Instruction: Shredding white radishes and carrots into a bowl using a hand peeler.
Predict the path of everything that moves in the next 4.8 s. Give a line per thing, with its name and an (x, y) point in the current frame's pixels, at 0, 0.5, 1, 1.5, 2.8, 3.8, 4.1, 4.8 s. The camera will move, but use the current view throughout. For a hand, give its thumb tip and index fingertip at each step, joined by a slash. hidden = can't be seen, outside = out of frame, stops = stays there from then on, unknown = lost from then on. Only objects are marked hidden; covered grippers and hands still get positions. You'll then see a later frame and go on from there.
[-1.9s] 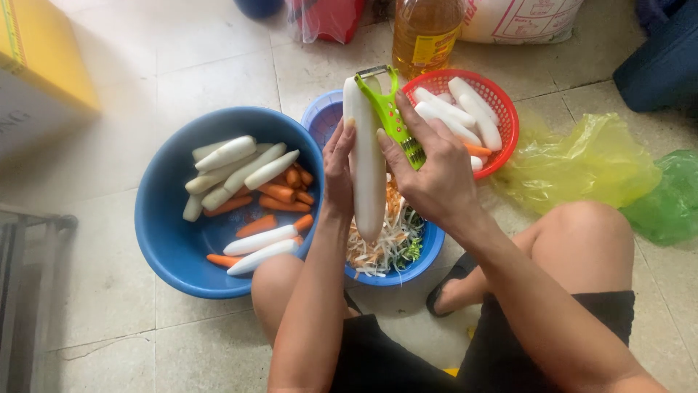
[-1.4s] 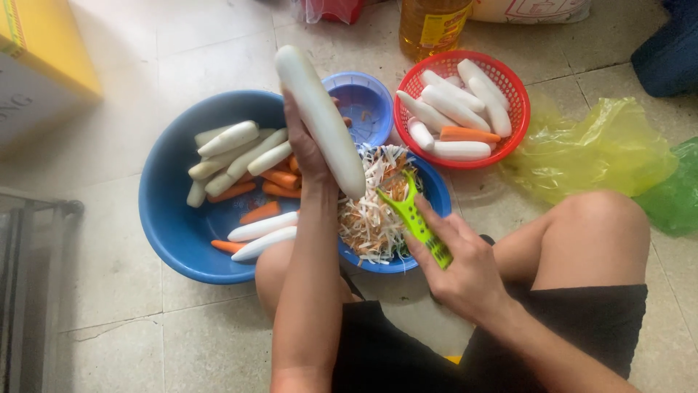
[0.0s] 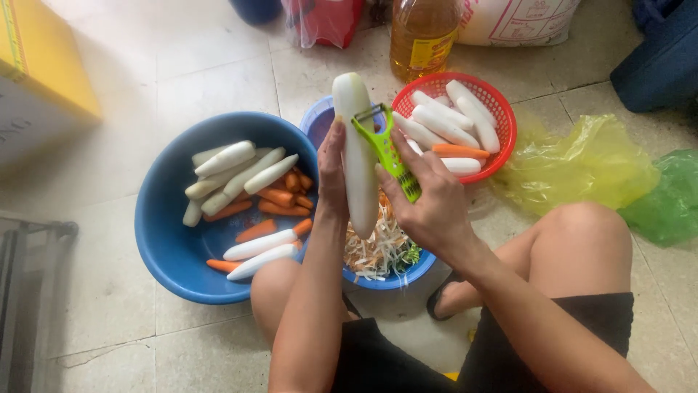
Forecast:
green hand peeler: (388, 153) (392, 125) (401, 217) (392, 120) (390, 212) (412, 213) (417, 212) (405, 210)
large white radish: (356, 154) (363, 162) (325, 139) (367, 159) (346, 144) (257, 213) (248, 244) (238, 253)
left hand: (333, 123)/(361, 112) (350, 131)/(366, 116) (296, 112)/(328, 108) (351, 132)/(366, 112) (321, 116)/(343, 106) (262, 224)/(245, 204) (262, 236)/(252, 228) (268, 188)/(264, 196)
right hand: (381, 175)/(395, 127) (385, 149)/(400, 100) (397, 238)/(403, 193) (385, 144)/(401, 94) (389, 237)/(396, 188) (412, 225)/(416, 205) (418, 224)/(422, 204) (407, 224)/(407, 201)

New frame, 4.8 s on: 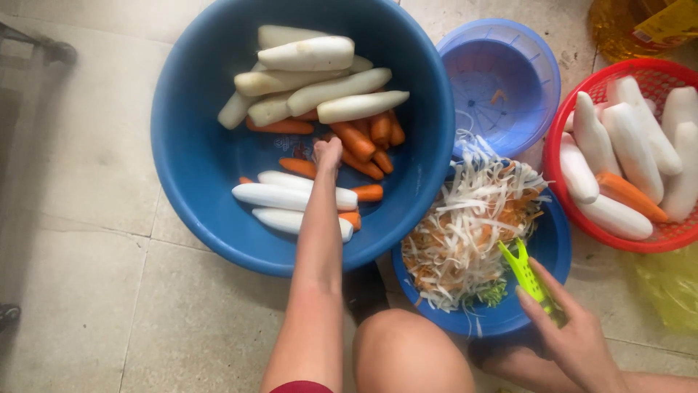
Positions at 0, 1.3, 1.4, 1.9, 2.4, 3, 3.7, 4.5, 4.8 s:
green hand peeler: (528, 277) outside outside outside outside outside outside outside outside
thick orange carrot: (352, 140) (593, 312) (586, 311) (553, 223) (597, 285) (542, 212) (573, 233) (597, 280) (551, 206)
left hand: (336, 135)/(326, 140) (635, 254)/outside (650, 258)/(697, 241) (564, 158)/(611, 168) (642, 234)/(693, 216) (526, 148)/(595, 137) (599, 187)/(642, 172) (647, 226)/outside (551, 147)/(634, 137)
right hand: (524, 302)/(534, 263) outside outside outside outside outside outside outside outside

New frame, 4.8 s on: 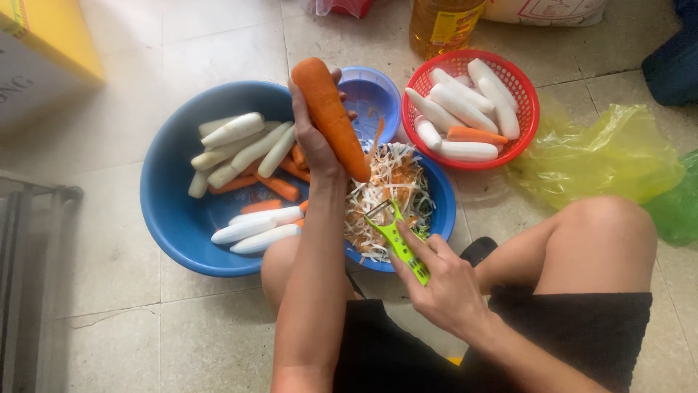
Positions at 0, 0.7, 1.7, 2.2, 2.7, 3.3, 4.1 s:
green hand peeler: (398, 242) (397, 126) (396, 142) (406, 161) (396, 162) (402, 129) (409, 174)
thick orange carrot: (330, 118) (372, 145) (369, 143) (365, 137) (372, 142) (375, 148) (364, 137)
left hand: (294, 87)/(337, 75) (343, 103)/(373, 93) (343, 100)/(365, 86) (335, 96)/(371, 99) (350, 102)/(369, 90) (350, 101)/(386, 94) (334, 97)/(369, 92)
right hand: (396, 265)/(401, 221) (389, 151)/(407, 99) (388, 165)/(406, 112) (399, 183)/(413, 135) (388, 186)/(404, 135) (394, 153)/(412, 103) (402, 193)/(415, 145)

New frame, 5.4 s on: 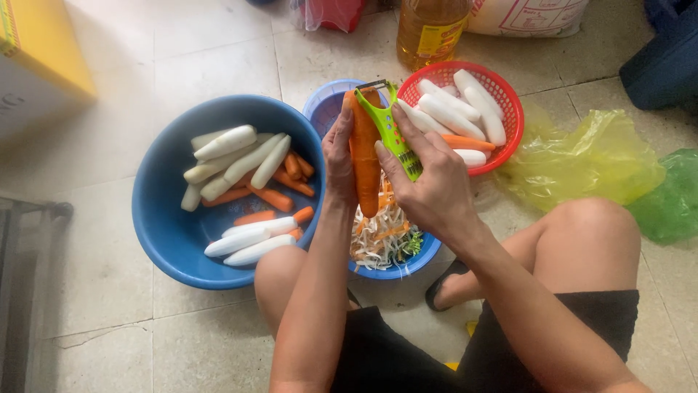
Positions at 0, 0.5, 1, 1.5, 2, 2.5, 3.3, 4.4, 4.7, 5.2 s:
green hand peeler: (388, 130) (398, 213) (387, 132) (398, 233) (387, 131) (399, 238) (391, 133) (392, 146) (407, 248) (408, 156)
thick orange carrot: (365, 152) (333, 135) (363, 154) (331, 134) (363, 154) (325, 131) (365, 151) (366, 154) (346, 137) (373, 161)
left hand: (342, 112)/(367, 100) (291, 104)/(329, 87) (337, 113)/(367, 101) (292, 100)/(322, 90) (337, 113)/(368, 101) (284, 99)/(328, 93) (342, 110)/(369, 102) (342, 110)/(371, 102) (313, 99)/(346, 101) (358, 121)/(379, 107)
right hand: (381, 153)/(397, 102) (395, 236)/(401, 190) (380, 154)/(395, 105) (393, 253)/(399, 209) (378, 152)/(394, 103) (391, 262)/(397, 218) (382, 156)/(399, 109) (385, 168)/(401, 121) (400, 271)/(404, 231) (401, 176)/(417, 131)

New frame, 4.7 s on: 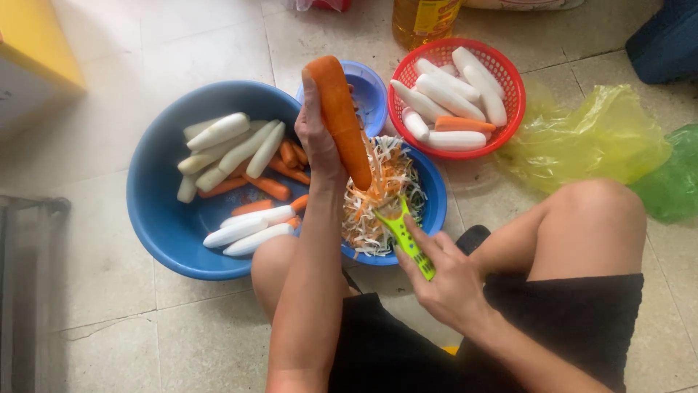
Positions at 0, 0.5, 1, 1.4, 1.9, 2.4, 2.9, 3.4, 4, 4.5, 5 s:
green hand peeler: (405, 236) (404, 140) (430, 194) (430, 193) (428, 189) (431, 201) (433, 199) (415, 179) (415, 143) (439, 112) (443, 161)
thick orange carrot: (341, 121) (371, 146) (365, 161) (294, 136) (234, 221) (200, 204) (209, 212) stops
ridged orange carrot: (269, 187) (269, 187) (269, 187) (269, 187) (269, 187) (269, 187) (275, 169) (257, 140) (385, 158) (389, 171) (359, 174)
left hand: (302, 82)/(338, 82) (352, 104)/(373, 88) (358, 115)/(363, 105) (314, 101)/(314, 102) (251, 219)/(242, 198) (220, 211)/(218, 211) (284, 169)/(286, 168) (245, 131)/(243, 120) (354, 105)/(397, 96) (378, 125)/(385, 114) (339, 115)/(389, 113)
right hand: (398, 260)/(402, 219) (397, 162)/(413, 113) (425, 207)/(435, 179) (427, 206)/(434, 184) (427, 203)/(430, 182) (436, 214)/(435, 191) (433, 215)/(433, 190) (422, 203)/(422, 178) (407, 168)/(424, 116) (425, 121)/(452, 88) (471, 144)/(430, 146)

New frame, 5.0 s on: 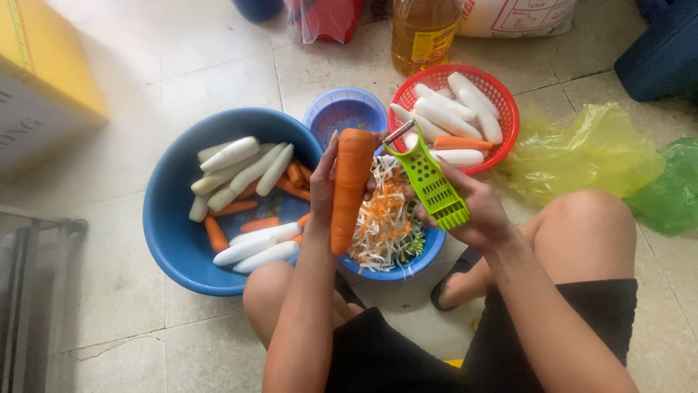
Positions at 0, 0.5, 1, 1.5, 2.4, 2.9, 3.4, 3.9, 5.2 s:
green hand peeler: (426, 177) (437, 180) (451, 176) (434, 157) (399, 245) (392, 145) (412, 231) (398, 146) (383, 200)
ridged orange carrot: (349, 189) (353, 189) (361, 189) (358, 177) (327, 141) (370, 168) (339, 140) (372, 167) (354, 147)
left hand: (330, 137)/(376, 135) (338, 137)/(381, 136) (348, 137)/(391, 140) (330, 130)/(369, 130) (282, 119)/(320, 101) (340, 122)/(376, 118) (300, 107)/(341, 97) (347, 125)/(381, 117) (322, 115)/(357, 118)
right hand: (450, 161)/(415, 163) (463, 164)/(423, 169) (472, 161)/(433, 167) (458, 160)/(427, 157) (397, 264)/(402, 221) (383, 167)/(398, 119) (406, 251)/(413, 204) (388, 164)/(404, 119) (379, 221)/(387, 174)

